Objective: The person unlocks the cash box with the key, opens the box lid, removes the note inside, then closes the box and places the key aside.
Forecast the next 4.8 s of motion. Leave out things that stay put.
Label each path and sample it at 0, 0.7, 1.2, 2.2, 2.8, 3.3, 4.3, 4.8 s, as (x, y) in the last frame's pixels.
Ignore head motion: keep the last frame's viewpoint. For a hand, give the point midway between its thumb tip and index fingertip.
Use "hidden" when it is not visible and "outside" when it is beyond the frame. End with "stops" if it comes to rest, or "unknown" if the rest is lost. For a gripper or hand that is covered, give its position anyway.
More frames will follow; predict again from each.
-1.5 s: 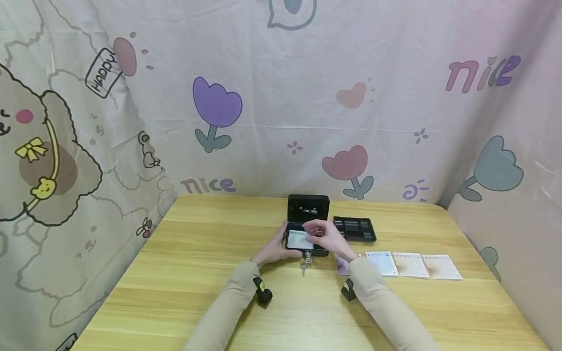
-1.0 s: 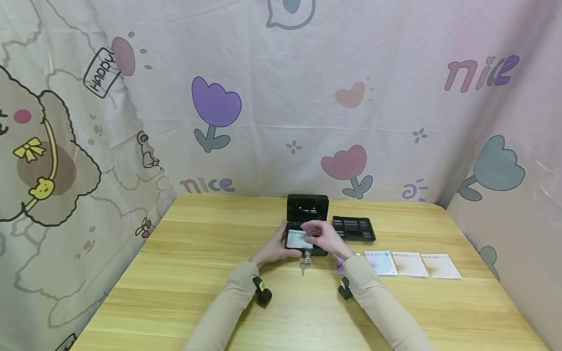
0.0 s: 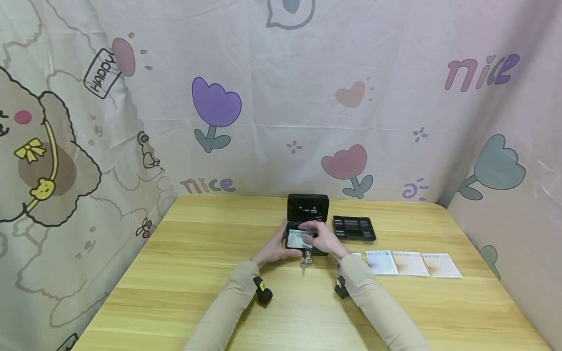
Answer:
pale green banknote: (299, 239) (300, 239) (300, 240) (301, 238) (303, 237) (303, 235) (321, 242) (337, 258)
right hand: (296, 235) (295, 237) (295, 238) (296, 235) (298, 233) (300, 228) (319, 231) (332, 247)

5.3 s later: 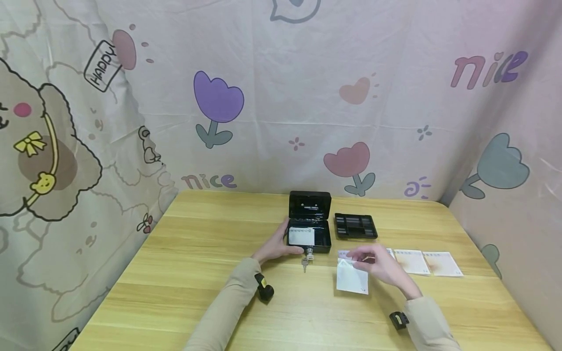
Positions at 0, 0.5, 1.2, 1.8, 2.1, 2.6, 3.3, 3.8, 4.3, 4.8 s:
pale green banknote: (352, 277) (359, 288) (359, 291) (360, 292) (360, 292) (359, 292) (359, 292) (357, 297) stops
right hand: (347, 265) (354, 277) (353, 282) (353, 282) (352, 282) (351, 282) (351, 278) (346, 268) (332, 250) (313, 235)

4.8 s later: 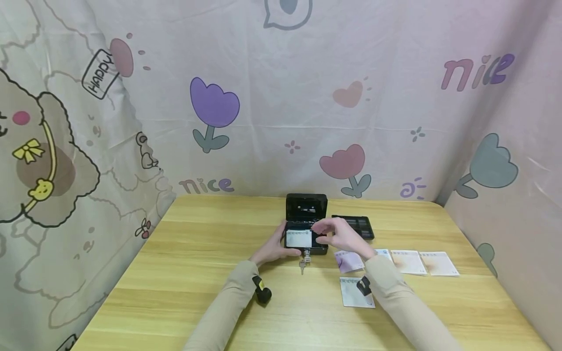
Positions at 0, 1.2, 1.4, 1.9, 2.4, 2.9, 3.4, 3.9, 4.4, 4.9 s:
right hand: (309, 237) (293, 235) (293, 237) (293, 238) (293, 235) (295, 233) (296, 229) stops

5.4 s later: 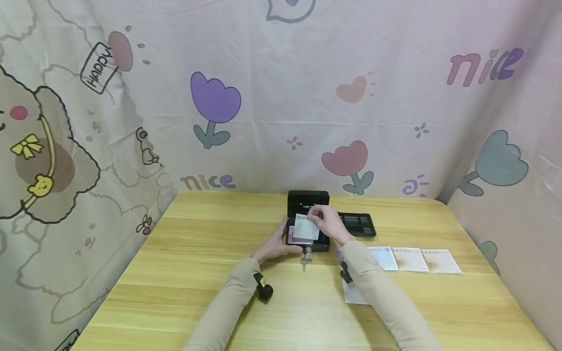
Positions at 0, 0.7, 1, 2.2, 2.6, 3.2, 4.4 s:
pale green banknote: (306, 227) (331, 242) (356, 256) (393, 288) (393, 287) (399, 290) (399, 290)
right hand: (303, 219) (328, 232) (353, 245) (387, 279) (386, 278) (384, 272) (327, 234)

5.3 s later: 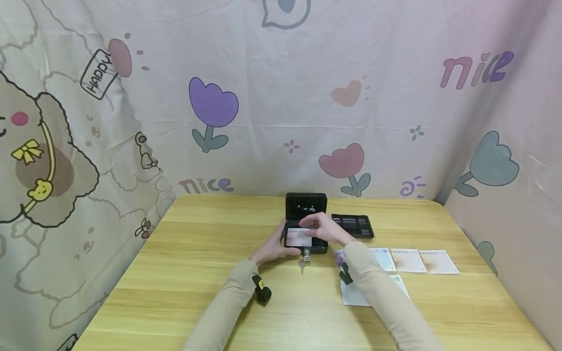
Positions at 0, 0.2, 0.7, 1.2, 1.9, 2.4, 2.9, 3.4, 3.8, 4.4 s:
pink banknote: (299, 237) (299, 237) (299, 237) (298, 238) (299, 238) (299, 238) (299, 237) (300, 235) (303, 232) (319, 234)
right hand: (296, 231) (294, 232) (293, 233) (292, 235) (291, 237) (292, 236) (291, 233) (292, 229) (295, 223) (311, 225)

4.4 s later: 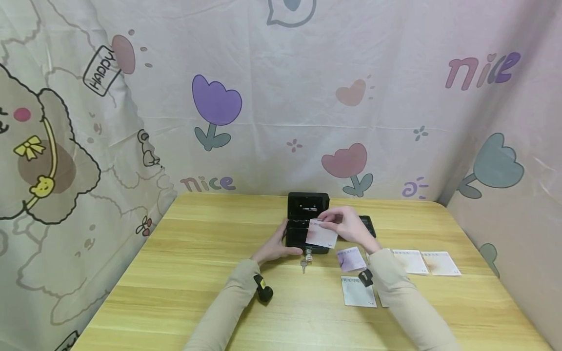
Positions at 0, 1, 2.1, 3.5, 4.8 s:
pink banknote: (321, 234) (400, 269) (431, 286) (427, 291) (415, 288)
right hand: (314, 225) (393, 252) (420, 271) (414, 274) (372, 228)

